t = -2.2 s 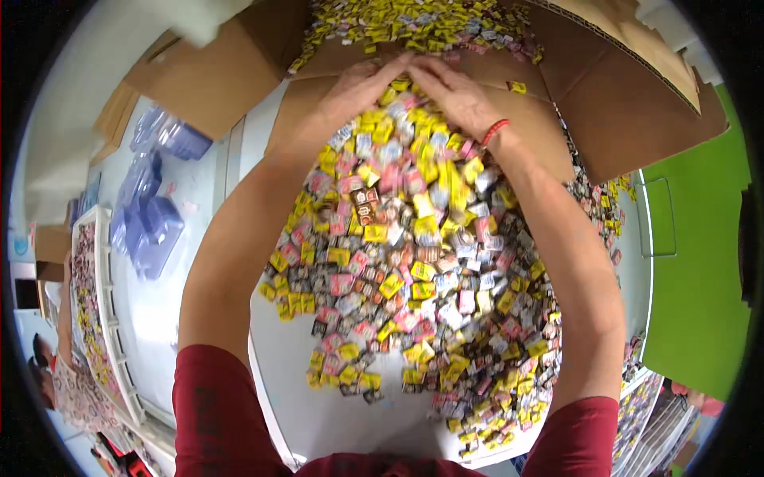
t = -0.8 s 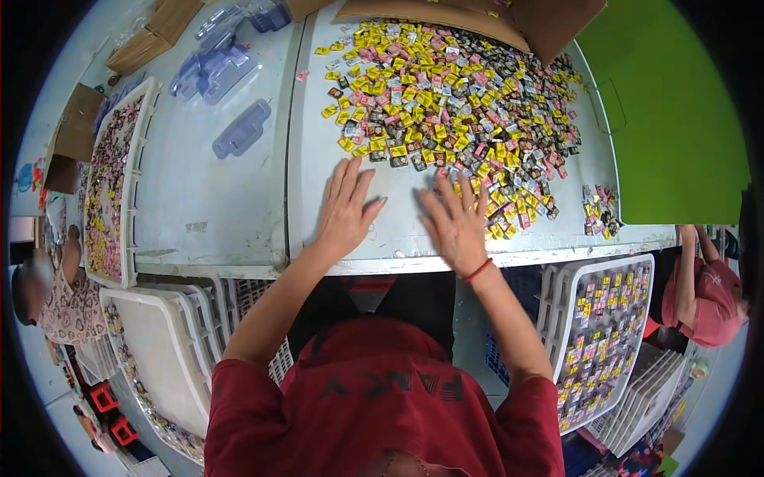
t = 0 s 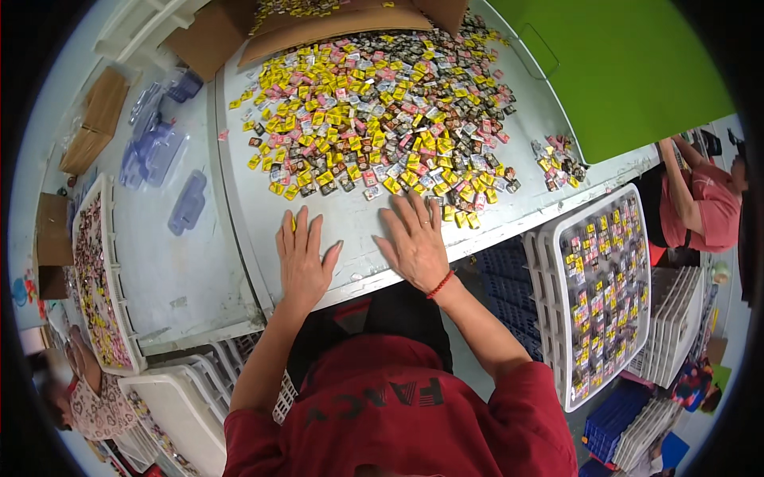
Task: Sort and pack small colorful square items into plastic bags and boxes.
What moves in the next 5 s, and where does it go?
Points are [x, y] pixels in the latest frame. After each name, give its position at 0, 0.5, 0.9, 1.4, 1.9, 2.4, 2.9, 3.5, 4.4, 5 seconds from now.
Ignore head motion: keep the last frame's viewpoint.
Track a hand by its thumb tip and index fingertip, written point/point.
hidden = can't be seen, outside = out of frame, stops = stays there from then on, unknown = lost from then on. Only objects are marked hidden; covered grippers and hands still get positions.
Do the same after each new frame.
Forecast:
cardboard box of brown squares: hidden hidden hidden [335, 472] [335, 472] [335, 472] [335, 472] [336, 474] [345, 443] [345, 443]
left hand: [337, 245]/[320, 219] [348, 242]/[329, 216] [303, 282]/[286, 261] [319, 279]/[290, 258] [328, 252]/[291, 243] [298, 401]/[294, 400] [337, 456]/[368, 447] [383, 460]/[386, 456] [378, 429]/[381, 415] [368, 400]/[379, 397]
right hand: [381, 239]/[387, 211] [393, 230]/[385, 215] [381, 239]/[375, 221] [385, 239]/[375, 216] [382, 248]/[366, 225] [336, 329]/[307, 328] [314, 441]/[304, 449] [336, 463]/[333, 469] [351, 449]/[353, 449] [372, 445]/[368, 449]

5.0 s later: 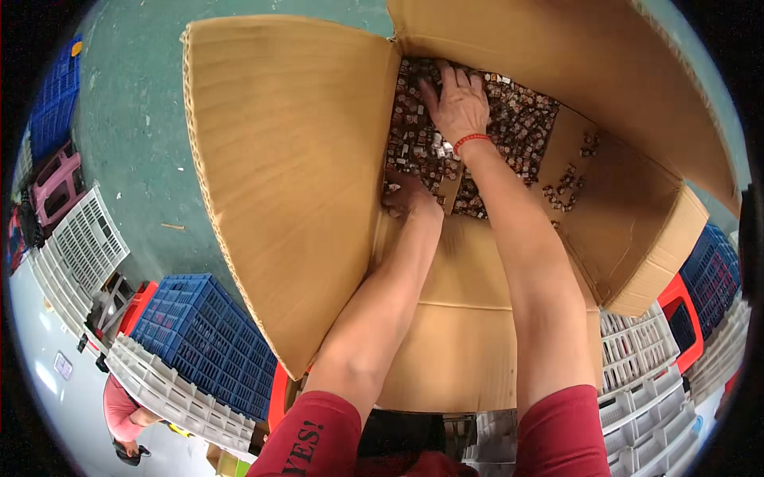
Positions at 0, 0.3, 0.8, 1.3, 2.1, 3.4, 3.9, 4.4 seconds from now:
handful of brown squares: hidden hidden [417, 162] [424, 166] [434, 186] outside outside outside
left hand: [397, 186]/[374, 181] [390, 178]/[375, 183] [377, 144]/[399, 138] [381, 149]/[401, 133] [418, 154]/[431, 146] unknown
right hand: [417, 85]/[434, 63] [410, 86]/[425, 68] [394, 116]/[399, 106] [409, 136]/[401, 131] [455, 164]/[445, 156] unknown

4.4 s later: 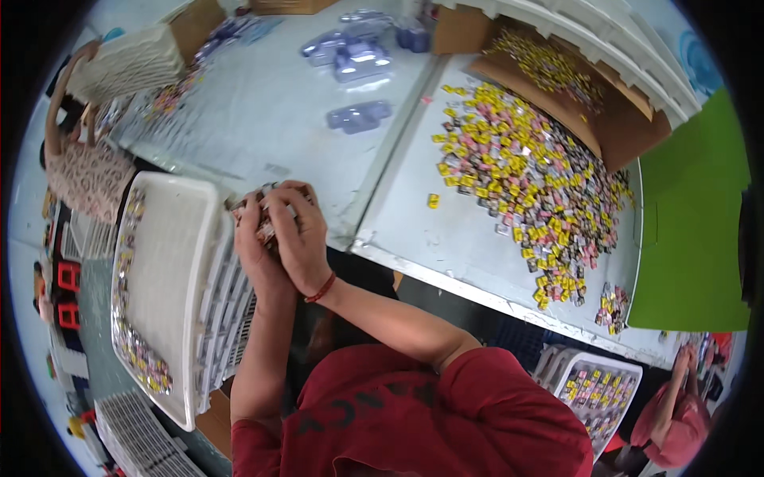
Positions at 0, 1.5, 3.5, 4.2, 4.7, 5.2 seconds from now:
handful of brown squares: [265, 217] [496, 136] hidden hidden hidden hidden
bunch of colorful squares: [507, 161] [514, 145] [521, 159] [514, 146] stops
clear plastic blister tray: hidden hidden hidden [452, 250] [437, 239] [434, 238]
left hand: [250, 205]/[269, 198] [457, 205]/[451, 174] [365, 182]/[370, 172] [430, 247]/[432, 238] [411, 218]/[417, 207] [433, 192]/[442, 175]
right hand: [275, 204]/[271, 200] [496, 176]/[509, 156] [468, 176]/[468, 162] [484, 260]/[491, 242] [468, 246]/[471, 235] [455, 196]/[460, 177]

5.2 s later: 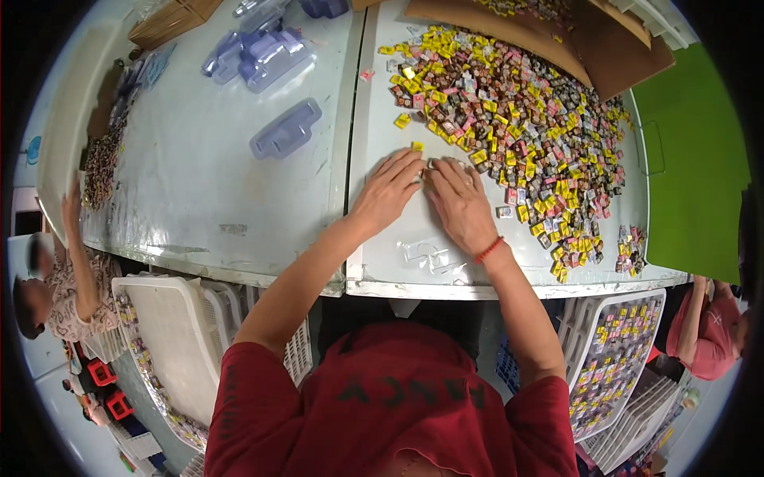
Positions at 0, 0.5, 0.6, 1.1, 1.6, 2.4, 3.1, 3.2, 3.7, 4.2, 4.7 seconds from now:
yellow square item: [417, 147] [417, 147] [417, 147] [417, 147] [417, 147] [387, 195] [389, 192] [389, 192] [389, 192] [402, 190] [401, 190]
yellow square item: hidden [402, 181] [402, 183] [408, 188] [415, 197] stops
white-grey square item: hidden [439, 177] [441, 179] [452, 190] [448, 198] stops
brown square item: hidden hidden hidden hidden hidden hidden hidden hidden [373, 188] [391, 191] [389, 191]
left hand: [414, 184]/[419, 162] [399, 192]/[403, 171] [399, 193]/[403, 174] [413, 202]/[420, 178] [420, 209]/[425, 188] [389, 203]/[388, 188] [401, 106]/[409, 98] [400, 102]/[404, 93] [380, 191]/[373, 180] [399, 203]/[394, 186] [419, 274]/[429, 253]
right hand: [441, 184]/[441, 161] [458, 189]/[457, 174] [445, 186]/[443, 171] [455, 200]/[453, 178] [446, 210]/[447, 185] [438, 113]/[435, 105] [426, 107]/[425, 96] [424, 106]/[422, 97] [458, 180]/[467, 172] [453, 208]/[461, 185] [468, 218]/[474, 200]

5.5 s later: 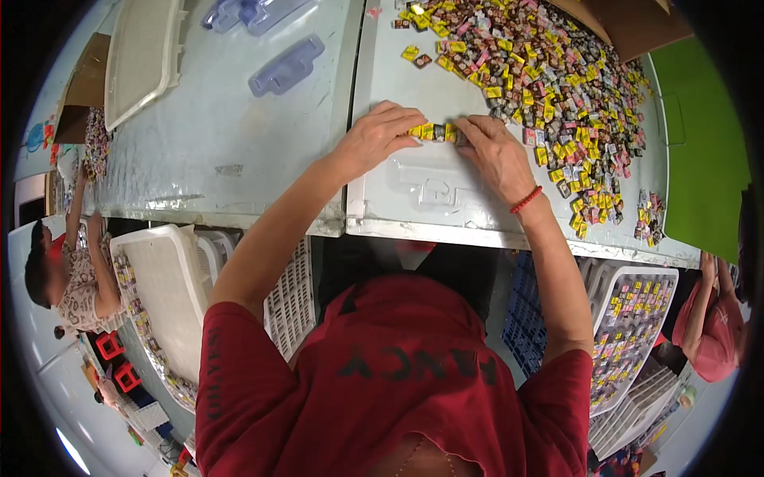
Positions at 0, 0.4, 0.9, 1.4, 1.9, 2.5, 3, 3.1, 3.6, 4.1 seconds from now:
yellow square item: [415, 130] [416, 159] [414, 170] [413, 166] [413, 166] [413, 166] [413, 166] [413, 166] [420, 161] hidden
yellow square item: [427, 131] [427, 157] [425, 171] [424, 167] [424, 167] [424, 167] [424, 167] [424, 167] [430, 163] hidden
black square item: [439, 132] [438, 157] [436, 173] [436, 169] [436, 169] [436, 169] [436, 169] [436, 169] [442, 164] hidden
yellow square item: [450, 132] [450, 158] [448, 173] [448, 172] stops
white-grey square item: [460, 136] [461, 160] [459, 175] [461, 173] [461, 173] [461, 173] [461, 173] [461, 173] [464, 169] [458, 168]
brown square item: [405, 131] hidden hidden hidden [419, 158] [395, 166] [404, 163] [405, 162] [410, 160] hidden
left hand: [415, 146]/[421, 122] [416, 170]/[421, 152] [419, 182]/[416, 174] [412, 182]/[419, 155] [419, 173]/[411, 157] [385, 173]/[391, 160] [393, 179]/[401, 168] [398, 181]/[405, 168] [405, 195]/[408, 156] [440, 172]/[446, 155]
right hand: [465, 149]/[457, 120] [466, 170]/[459, 145] [464, 188]/[464, 172] [464, 195]/[465, 179] [464, 196]/[465, 179] [465, 195]/[465, 177] [466, 193]/[467, 176] [466, 193]/[467, 175] [437, 211]/[467, 173] [530, 178]/[546, 165]

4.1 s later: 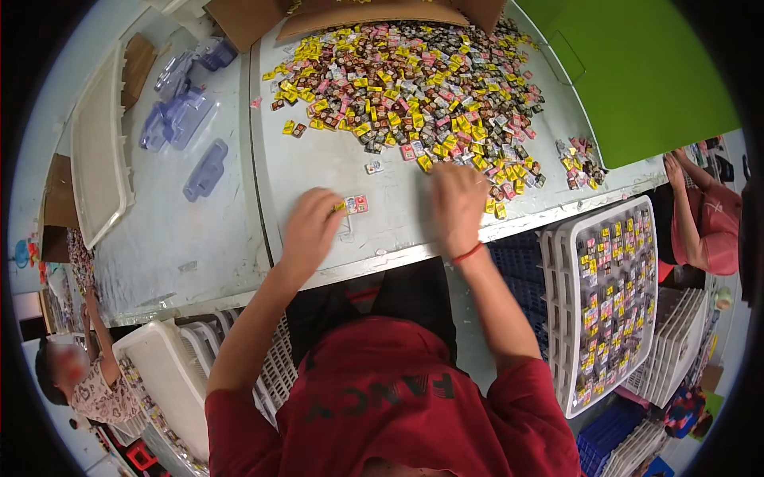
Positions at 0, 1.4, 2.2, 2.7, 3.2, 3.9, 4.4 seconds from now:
yellow square item: hidden [410, 188] [409, 187] [411, 192] [410, 182] [339, 221] [345, 222]
pink square item: hidden [430, 203] [428, 199] [421, 193] [424, 193] [348, 221] hidden
brown and white square item: hidden hidden [391, 172] [398, 192] hidden hidden hidden
left hand: [340, 215]/[338, 199] [407, 197]/[409, 179] [391, 178]/[393, 169] [401, 202]/[405, 186] [402, 193]/[403, 177] [339, 233]/[338, 221] [342, 242]/[342, 229]
right hand: [425, 185]/[434, 166] [431, 214]/[431, 191] [428, 206]/[431, 190] [423, 201]/[426, 188] [425, 199]/[429, 188] [352, 227]/[348, 217] [360, 238]/[353, 226]

